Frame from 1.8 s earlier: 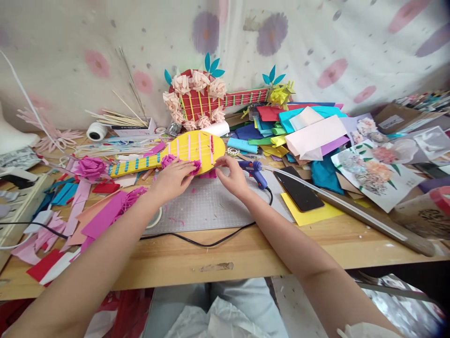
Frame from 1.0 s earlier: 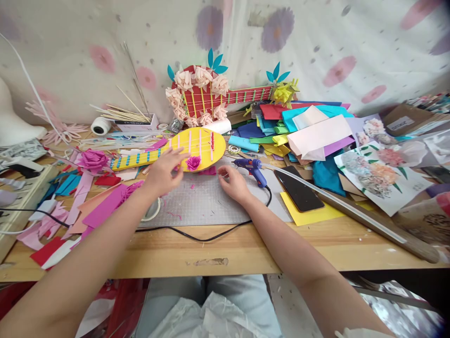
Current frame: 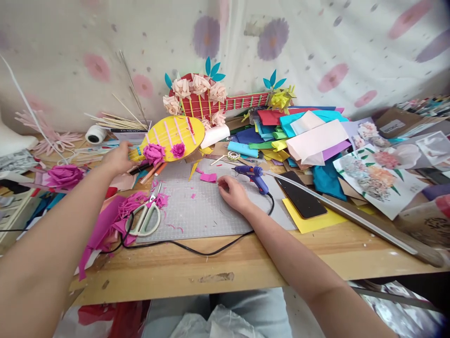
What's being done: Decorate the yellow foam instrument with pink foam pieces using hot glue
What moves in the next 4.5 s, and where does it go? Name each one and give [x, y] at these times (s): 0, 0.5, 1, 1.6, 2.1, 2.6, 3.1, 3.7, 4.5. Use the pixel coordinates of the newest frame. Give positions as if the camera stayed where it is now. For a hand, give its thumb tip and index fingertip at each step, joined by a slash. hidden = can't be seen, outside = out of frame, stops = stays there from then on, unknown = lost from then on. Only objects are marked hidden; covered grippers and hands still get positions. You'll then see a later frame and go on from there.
small pink foam piece: [208, 177] [208, 177] [203, 179] [199, 185] [198, 186] [177, 177] [186, 181] [189, 184] [114, 160]
left hand: [142, 164]/[131, 146] [142, 167]/[138, 145] [187, 181]/[191, 169] [205, 183]/[197, 180] [204, 185]/[199, 186] [177, 171]/[173, 173] [187, 175]/[183, 177] [190, 177]/[187, 179] [113, 154]/[113, 161]
right hand: [222, 188]/[218, 185] [218, 182]/[219, 176] [209, 178]/[209, 169] [202, 185]/[205, 174] [202, 186]/[203, 176] [190, 199]/[185, 190] [205, 176]/[206, 182] [203, 182]/[203, 179] [155, 213]/[154, 198]

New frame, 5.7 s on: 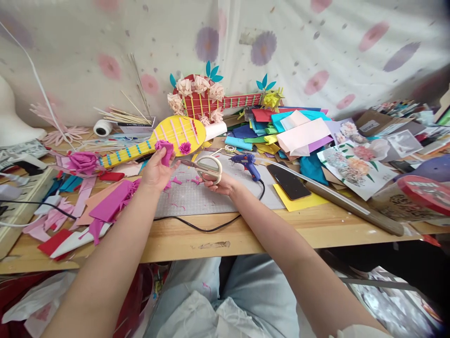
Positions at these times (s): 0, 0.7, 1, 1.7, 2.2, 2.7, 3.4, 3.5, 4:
small pink foam piece: [166, 153] [207, 147] [209, 155] [190, 164] [216, 168] [173, 166] [206, 182] stops
white-handled scissors: [202, 167] [209, 172] [228, 164] [229, 162] [227, 164] [224, 165] [217, 167] stops
left hand: [167, 148]/[165, 150] [208, 140]/[202, 143] [208, 147]/[204, 151] [189, 159]/[186, 160] [215, 161]/[211, 163] [175, 160]/[171, 163] [208, 174]/[204, 171] [210, 178]/[206, 173] [208, 173]/[201, 171]
right hand: [201, 177]/[200, 172] [208, 173]/[203, 175] [225, 167]/[225, 170] [221, 166]/[229, 168] [223, 167]/[227, 168] [217, 170]/[226, 168] [207, 180]/[217, 172] [207, 182]/[217, 174] [204, 180]/[215, 173]

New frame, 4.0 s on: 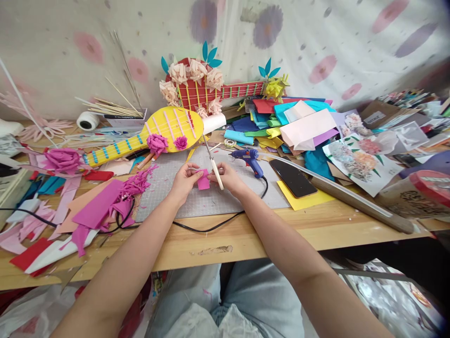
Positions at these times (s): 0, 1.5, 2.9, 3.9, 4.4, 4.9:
small pink foam piece: [203, 180] [194, 175] [190, 170] [203, 168] [200, 170] [199, 170]
white-handled scissors: [214, 165] [228, 175] [224, 174] [237, 172] stops
left hand: [207, 171]/[199, 168] [198, 179]/[194, 169] [193, 172]/[187, 164] [200, 168]/[199, 170] [204, 173]/[201, 170] [203, 172]/[200, 169]
right hand: [203, 178]/[215, 171] [229, 185]/[235, 181] [232, 179]/[233, 174] [206, 170]/[215, 162] [202, 172]/[211, 165] [202, 171]/[210, 165]

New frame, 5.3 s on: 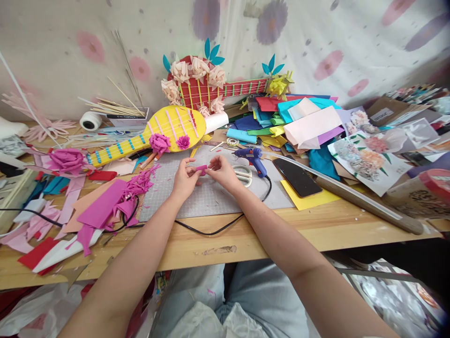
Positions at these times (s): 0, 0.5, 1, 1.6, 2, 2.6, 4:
left hand: [203, 171]/[195, 161] [201, 166]/[199, 165] [204, 168]/[201, 168] [203, 169]/[202, 171] [202, 168]/[199, 166] [204, 169]/[193, 166] [205, 175]/[203, 173]

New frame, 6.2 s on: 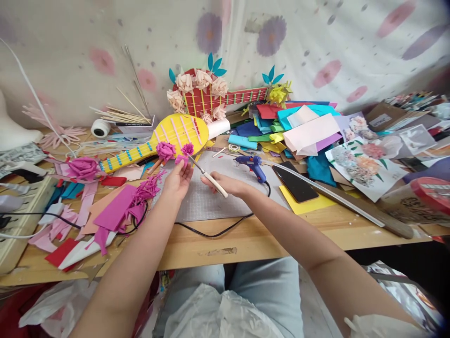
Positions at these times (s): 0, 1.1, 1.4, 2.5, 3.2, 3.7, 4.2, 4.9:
small pink foam piece: [181, 161] [188, 171] [188, 170] [186, 173] [181, 177] [169, 180] [176, 174] [186, 171]
white-handled scissors: [207, 176] [206, 178] [205, 178] [207, 180] [204, 180] [192, 180] [192, 169] [204, 163]
left hand: [184, 162]/[183, 163] [191, 170]/[189, 170] [190, 170]/[188, 169] [188, 175]/[186, 174] [181, 178]/[179, 176] [170, 181]/[168, 178] [181, 178]/[176, 175] [187, 174]/[187, 170]
right hand: [197, 183]/[207, 184] [193, 180]/[208, 189] [195, 181]/[208, 189] [199, 188]/[213, 188] [198, 188]/[211, 189] [188, 192]/[203, 189] [181, 169]/[186, 179] [186, 170]/[198, 168]

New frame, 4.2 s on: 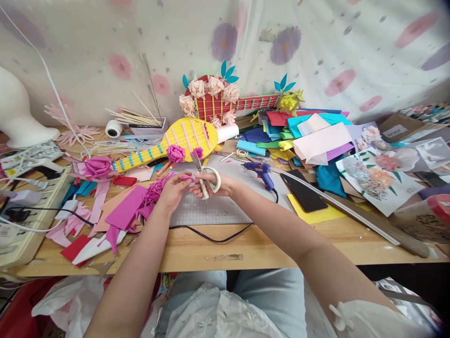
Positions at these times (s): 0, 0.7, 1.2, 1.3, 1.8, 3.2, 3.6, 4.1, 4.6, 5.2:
small pink foam piece: [186, 177] [196, 174] [199, 172] [200, 172] [189, 165] [193, 171] [195, 173] [195, 178] [192, 181] [190, 182]
white-handled scissors: [204, 175] [215, 168] [215, 171] [215, 171] [212, 175] [212, 180] [216, 181] [219, 184] [217, 185] [215, 173]
left hand: [191, 181]/[186, 178] [197, 178]/[197, 174] [204, 173]/[200, 175] [205, 173]/[201, 175] [190, 167]/[189, 168] [193, 172]/[193, 172] [195, 175]/[194, 174] [195, 179]/[195, 178] [194, 181]/[194, 180] [197, 185]/[195, 184]
right hand: [192, 173]/[196, 182] [196, 174]/[207, 172] [201, 173]/[212, 173] [202, 173]/[212, 172] [202, 181]/[214, 184] [205, 186]/[216, 190] [210, 189]/[220, 190] [214, 192]/[223, 193] [212, 196]/[224, 194] [203, 185]/[214, 182]

